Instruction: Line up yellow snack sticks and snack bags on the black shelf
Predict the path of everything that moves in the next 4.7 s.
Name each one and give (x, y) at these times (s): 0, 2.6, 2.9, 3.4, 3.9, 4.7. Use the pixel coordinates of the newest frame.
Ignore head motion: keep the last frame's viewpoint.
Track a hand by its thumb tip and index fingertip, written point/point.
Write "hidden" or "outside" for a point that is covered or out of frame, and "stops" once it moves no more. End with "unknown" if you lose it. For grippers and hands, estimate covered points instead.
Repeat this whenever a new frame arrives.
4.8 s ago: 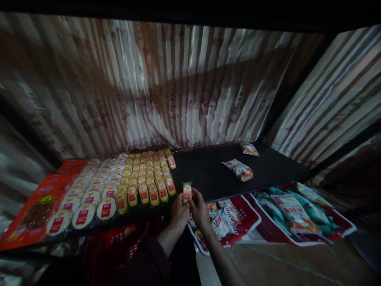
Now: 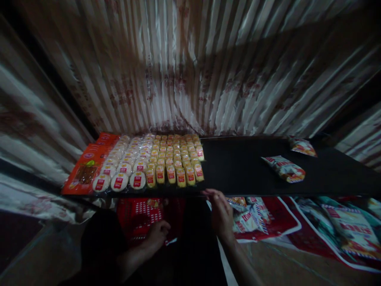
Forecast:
yellow snack stick with red label: hidden (149, 214) (153, 219) (151, 223) (152, 225) (151, 226)
right hand: (211, 193)/(205, 190) (152, 212)/(153, 211) (156, 220)/(158, 213) (160, 221)/(160, 215) (159, 222)/(159, 215) (157, 223)/(156, 218)

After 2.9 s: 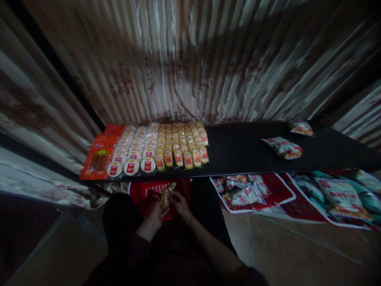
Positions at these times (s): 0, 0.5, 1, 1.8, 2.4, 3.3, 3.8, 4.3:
yellow snack stick with red label: (165, 199) (165, 201) (165, 203) (164, 204) (169, 196) (173, 194) (176, 194) (191, 186)
left hand: (164, 201)/(164, 198) (163, 205)/(166, 200) (162, 205)/(165, 200) (162, 203)/(163, 201) (171, 203)/(165, 195) (174, 206)/(170, 197) (176, 207)/(174, 196) (187, 200)/(188, 190)
right hand: (168, 198)/(169, 194) (173, 198)/(172, 194) (172, 199)/(170, 194) (170, 200)/(168, 197) (169, 201)/(167, 198) (176, 198)/(173, 191) (179, 197)/(175, 190) (195, 192)/(193, 184)

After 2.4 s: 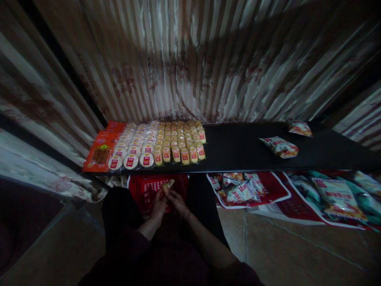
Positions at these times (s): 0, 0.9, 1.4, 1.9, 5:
yellow snack stick with red label: (166, 190) (170, 188) (172, 188) (187, 180) hidden
left hand: (167, 196)/(163, 189) (171, 199)/(167, 191) (172, 200)/(170, 190) (183, 193)/(184, 183) unknown
right hand: (166, 194)/(164, 192) (172, 191)/(170, 185) (175, 190)/(172, 184) (190, 185)/(189, 178) unknown

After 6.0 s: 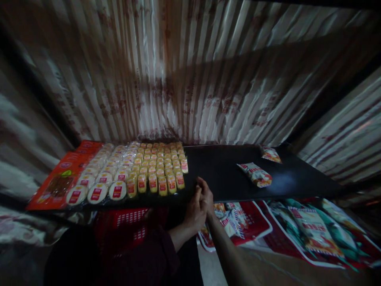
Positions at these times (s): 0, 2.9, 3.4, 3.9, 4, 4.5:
left hand: (207, 196)/(203, 181) (144, 218)/(146, 219) unknown

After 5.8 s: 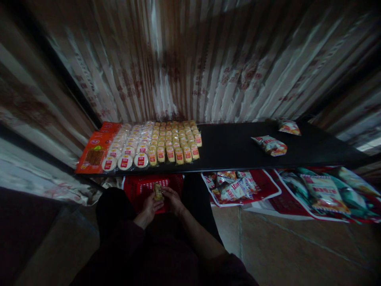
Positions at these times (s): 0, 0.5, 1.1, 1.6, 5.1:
yellow snack stick with red label: (158, 192) (157, 190) (163, 187) (167, 185) (201, 145)
right hand: (162, 192)/(162, 189) (161, 194)/(159, 193) (165, 191)/(163, 188) (169, 190)/(168, 184) (206, 152)/(202, 147)

